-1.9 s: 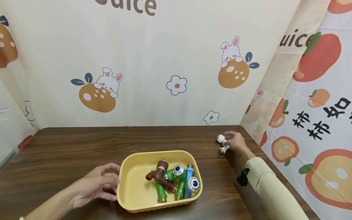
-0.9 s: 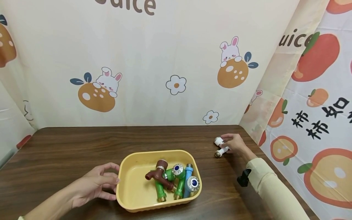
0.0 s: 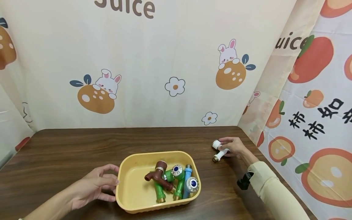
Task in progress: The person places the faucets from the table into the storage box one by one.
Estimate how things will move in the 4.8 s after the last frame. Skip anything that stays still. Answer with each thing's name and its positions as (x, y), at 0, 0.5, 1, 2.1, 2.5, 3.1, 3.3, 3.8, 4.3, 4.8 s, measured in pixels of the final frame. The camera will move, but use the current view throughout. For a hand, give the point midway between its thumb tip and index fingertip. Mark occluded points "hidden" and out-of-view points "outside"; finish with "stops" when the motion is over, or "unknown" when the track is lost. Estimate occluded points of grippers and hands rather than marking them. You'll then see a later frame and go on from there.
white plastic faucet: (222, 150) (220, 149) (216, 148) (212, 145) (211, 142) (207, 144) (206, 144) (204, 145) (202, 146) (198, 148)
right hand: (219, 146) (218, 144) (216, 143) (211, 140) (212, 137) (208, 140) (207, 140) (206, 140) (203, 141) (199, 142)

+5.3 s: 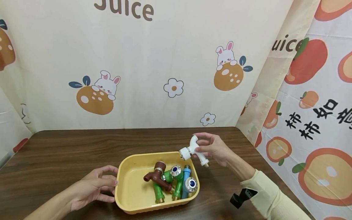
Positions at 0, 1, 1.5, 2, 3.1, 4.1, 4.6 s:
white plastic faucet: (193, 150) (190, 151) (187, 152) (184, 154) (176, 159) (169, 164) (165, 169)
right hand: (195, 144) (192, 145) (188, 146) (185, 148) (177, 154) (170, 158) (165, 162)

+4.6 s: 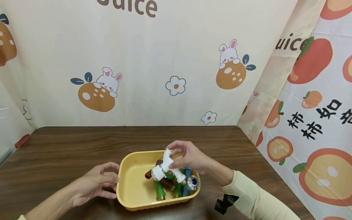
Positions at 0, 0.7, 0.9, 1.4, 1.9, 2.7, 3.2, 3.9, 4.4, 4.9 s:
white plastic faucet: (167, 167) (165, 174) (164, 175) (161, 178) (162, 180) (162, 184) stops
right hand: (167, 160) (165, 167) (164, 168) (160, 170) (160, 169) (157, 175) stops

